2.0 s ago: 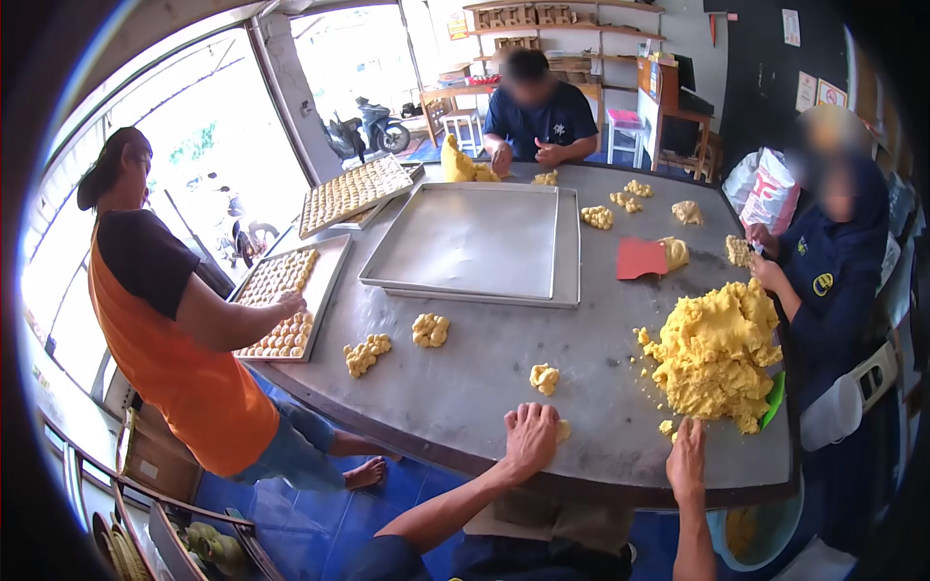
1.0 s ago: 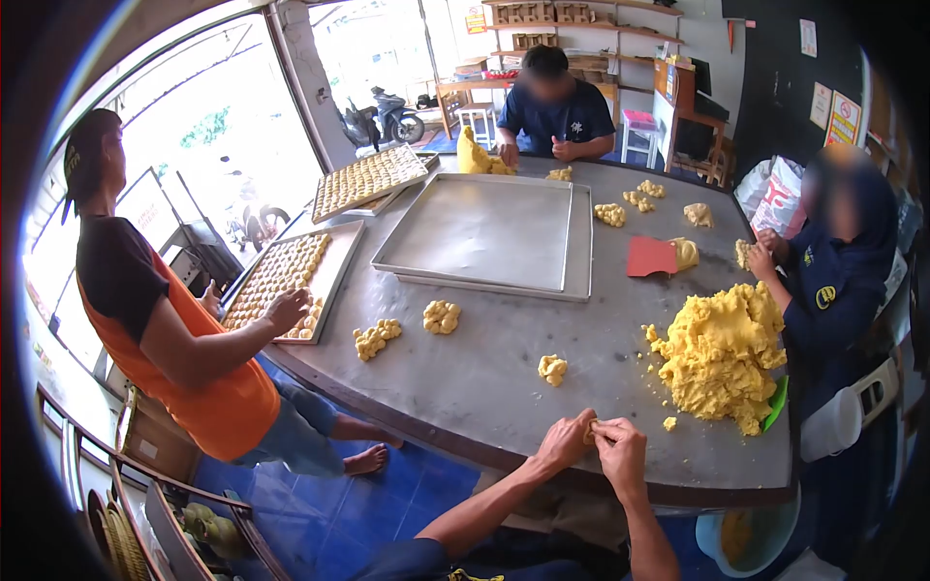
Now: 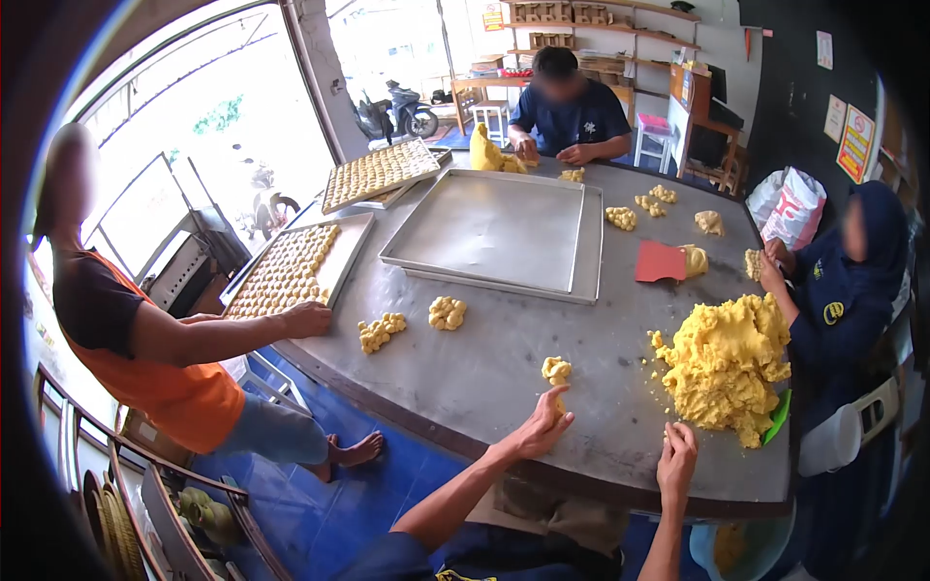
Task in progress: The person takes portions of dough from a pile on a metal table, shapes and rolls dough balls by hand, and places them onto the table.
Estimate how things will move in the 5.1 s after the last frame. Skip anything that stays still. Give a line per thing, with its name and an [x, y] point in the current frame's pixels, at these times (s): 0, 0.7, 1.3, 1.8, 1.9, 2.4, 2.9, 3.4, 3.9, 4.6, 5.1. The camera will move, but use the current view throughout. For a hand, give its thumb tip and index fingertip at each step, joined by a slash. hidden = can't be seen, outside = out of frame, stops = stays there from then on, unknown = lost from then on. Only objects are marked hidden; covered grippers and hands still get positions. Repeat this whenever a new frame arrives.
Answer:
small pale yellow dough ball: [559, 404] [553, 419] [540, 299] [530, 228] [523, 216] [492, 217] stops
small pale yellow dough ball: hidden hidden hidden hidden hidden [534, 364] [536, 358] hidden hidden hidden [567, 420]
left hand: [572, 410]/[570, 403] [559, 399]/[549, 397] [552, 447]/[556, 430] [547, 382]/[551, 362] [548, 383]/[548, 362] [534, 354]/[535, 351] [546, 352]/[537, 352] [532, 414]/[548, 389] [596, 405]/[597, 386] [590, 399]/[590, 388] [564, 424]/[564, 413]
right hand: [667, 442]/[671, 424] [668, 444]/[670, 426] [667, 442]/[670, 425] [666, 443]/[670, 426] [665, 442]/[669, 425] [665, 442]/[668, 426] [665, 443]/[668, 427] [664, 442]/[669, 425] [695, 396]/[698, 382] [709, 350]/[731, 329] [713, 343]/[722, 340]

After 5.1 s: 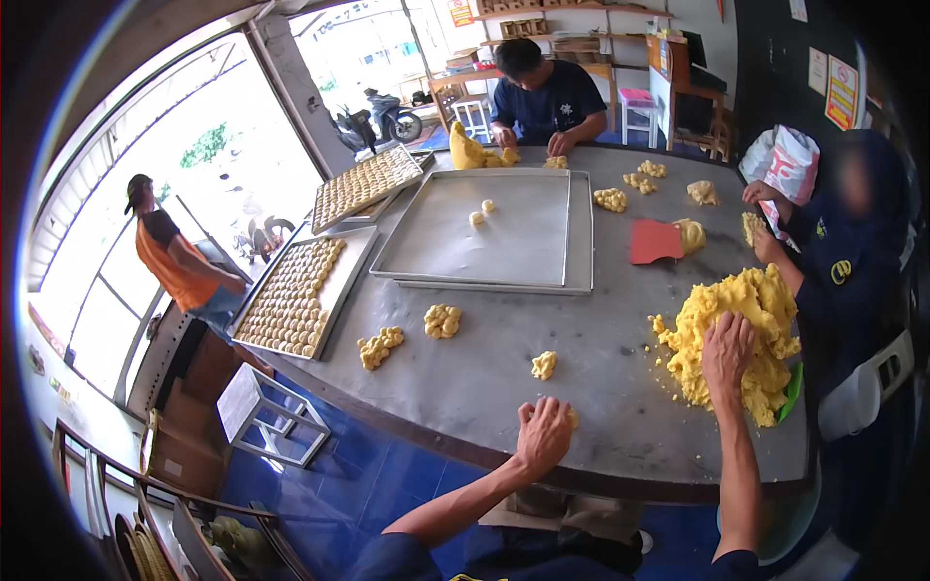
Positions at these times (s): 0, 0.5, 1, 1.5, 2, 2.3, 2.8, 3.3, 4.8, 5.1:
left hand: [568, 423]/[567, 411] [557, 407]/[559, 400] stops
right hand: [716, 325]/[725, 321] [708, 357]/[727, 333] [714, 359]/[727, 335] [702, 387]/[710, 359] [708, 372]/[730, 349] [678, 402]/[705, 381] [650, 429]/[678, 406] [673, 420]/[690, 400] [686, 437]/[693, 416] [694, 431]/[702, 410]

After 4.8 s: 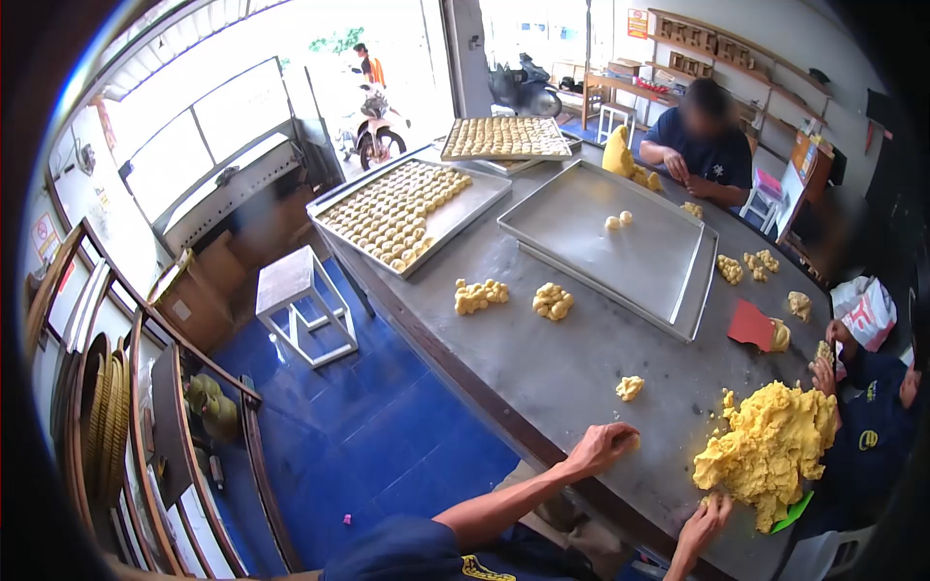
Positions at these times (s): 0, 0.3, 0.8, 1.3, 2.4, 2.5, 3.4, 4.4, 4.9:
small pale yellow dough ball: [634, 440] [633, 439] [633, 441] [621, 443] [650, 468] [647, 466] [644, 473] [671, 309] [671, 235]
pinch of crumbly yellow filling: hidden hidden [716, 494] [705, 512] [658, 468] [655, 464] hidden hidden hidden
left hand: [633, 438]/[634, 432] [633, 437]/[635, 432] [633, 438]/[635, 430] [637, 436]/[637, 432] [656, 469]/[655, 463] [651, 470]/[653, 460] [661, 486]/[662, 472] [650, 463]/[649, 462] [652, 436]/[647, 433]
right hand: [706, 508]/[721, 492] [714, 506]/[729, 490] [715, 499]/[724, 484] [702, 526]/[716, 506] [659, 481]/[663, 466] [658, 474]/[665, 458] [650, 470]/[665, 457] [700, 496]/[717, 481] [712, 497]/[723, 485]

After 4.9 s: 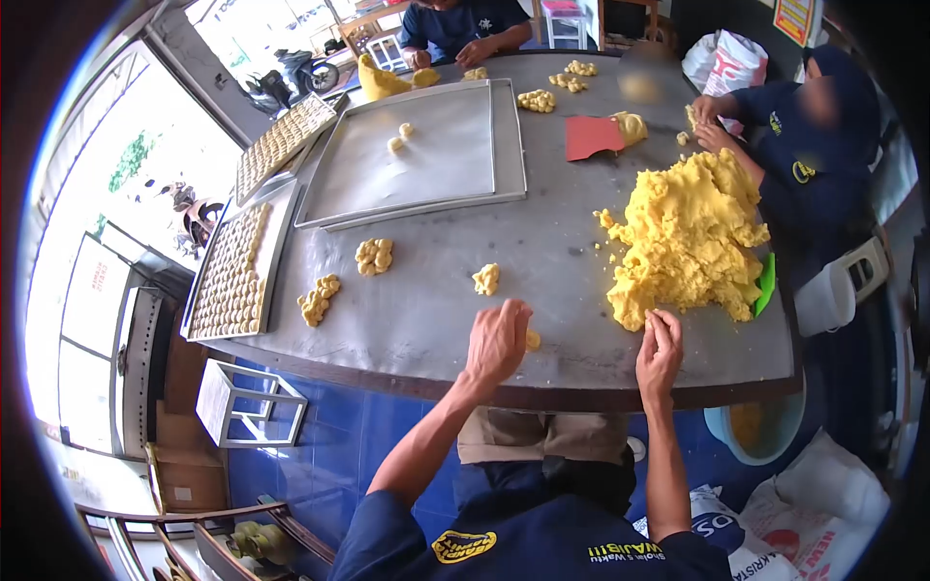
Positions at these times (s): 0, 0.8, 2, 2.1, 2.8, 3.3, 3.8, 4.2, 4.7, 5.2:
small pale yellow dough ball: hidden hidden [486, 274] [483, 282] [504, 312] [520, 336] [531, 331] [541, 326] [547, 339] [548, 343]
pinch of crumbly yellow filling: hidden hidden hidden hidden hidden [658, 317] [655, 343] [637, 334] [551, 335] hidden
left hand: [529, 315]/[525, 314] [481, 293]/[469, 270] [489, 282]/[486, 278] [482, 292]/[483, 283] [538, 295]/[518, 280] [558, 291]/[546, 270] [535, 331]/[526, 304] [534, 317]/[529, 308] [559, 347]/[555, 332] [566, 350]/[559, 335]
right hand: [650, 329]/[652, 310] [631, 324]/[642, 290] [656, 313]/[655, 289] [653, 326]/[654, 298] [650, 330]/[653, 304] [661, 321]/[661, 312] [668, 355]/[663, 327] [642, 345]/[641, 316] [560, 347]/[553, 329] [555, 345]/[555, 304]

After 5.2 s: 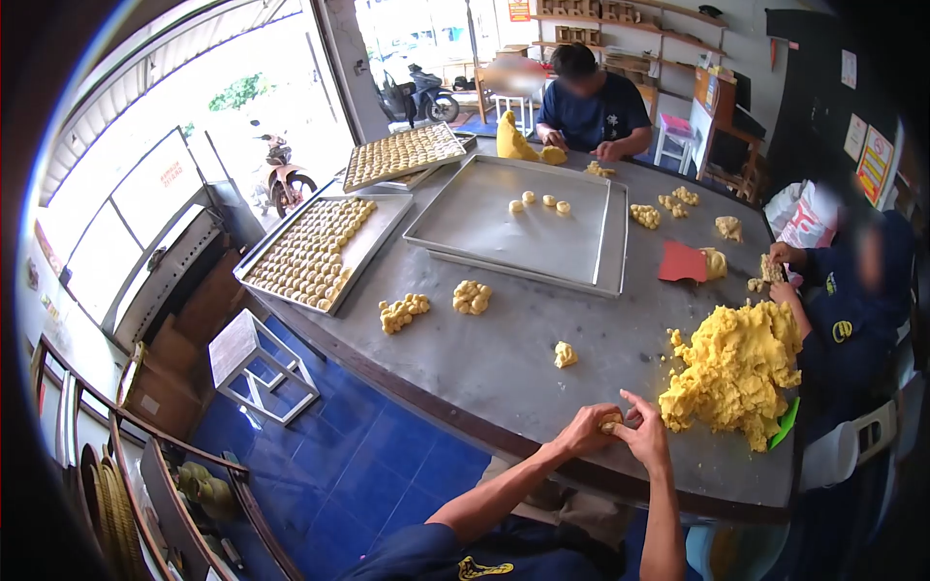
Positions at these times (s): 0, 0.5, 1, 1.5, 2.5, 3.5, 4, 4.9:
small pale yellow dough ball: [610, 423] [593, 409] [578, 395] hidden hidden [552, 355] [524, 206] [524, 206]
left hand: [618, 434]/[616, 420] [623, 432]/[618, 422] [588, 393]/[591, 400] [606, 415]/[607, 415] [583, 423]/[587, 406] [564, 349]/[562, 350] [557, 360]/[559, 352] [618, 394]/[617, 371]
right hand: [612, 427]/[623, 394] [629, 421]/[630, 394] [686, 426]/[691, 407] [685, 442]/[690, 420] [662, 434]/[696, 404] [677, 447]/[686, 428] [672, 413]/[690, 398] [686, 425]/[689, 419]

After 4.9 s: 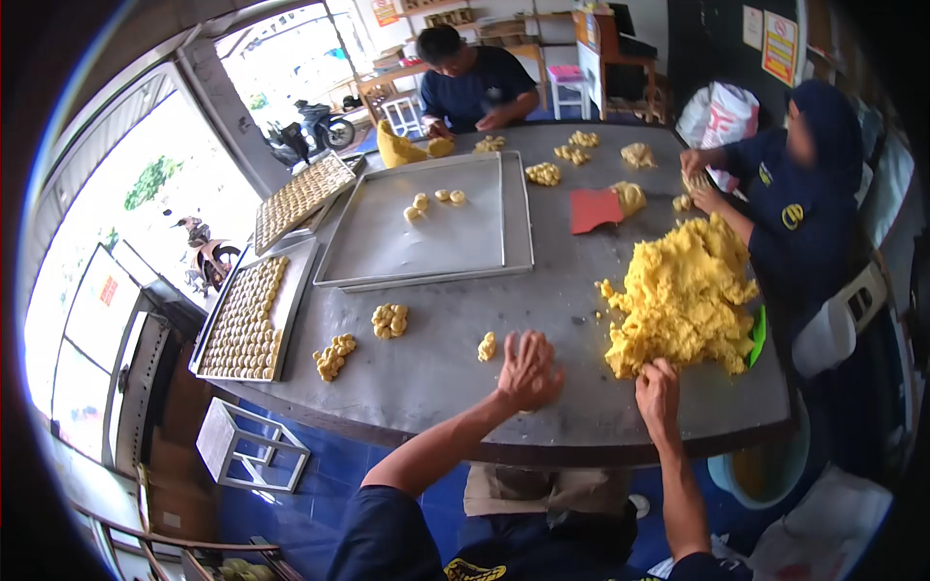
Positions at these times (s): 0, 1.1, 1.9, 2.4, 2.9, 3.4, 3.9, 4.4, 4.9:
small pale yellow dough ball: hidden [513, 399] [568, 388] [552, 397] [554, 407] [545, 407] [535, 406] [526, 405] [507, 375]
pinch of crumbly yellow filling: [644, 373] [681, 410] [573, 388] hidden hidden hidden hidden hidden hidden
left hand: [558, 368]/[548, 347] [512, 389]/[510, 384] [566, 387]/[568, 382] [557, 405]/[549, 391] [568, 412]/[562, 399] [536, 374]/[548, 399] [546, 396]/[544, 389] [535, 355]/[521, 359] [500, 387]/[500, 371]
right hand: [644, 375]/[644, 369] [685, 410]/[683, 399] [578, 404]/[576, 381] [553, 410]/[548, 395] [561, 403]/[563, 378] [626, 369]/[637, 341] [640, 376]/[645, 364] [644, 375]/[647, 366] [644, 386]/[644, 377]

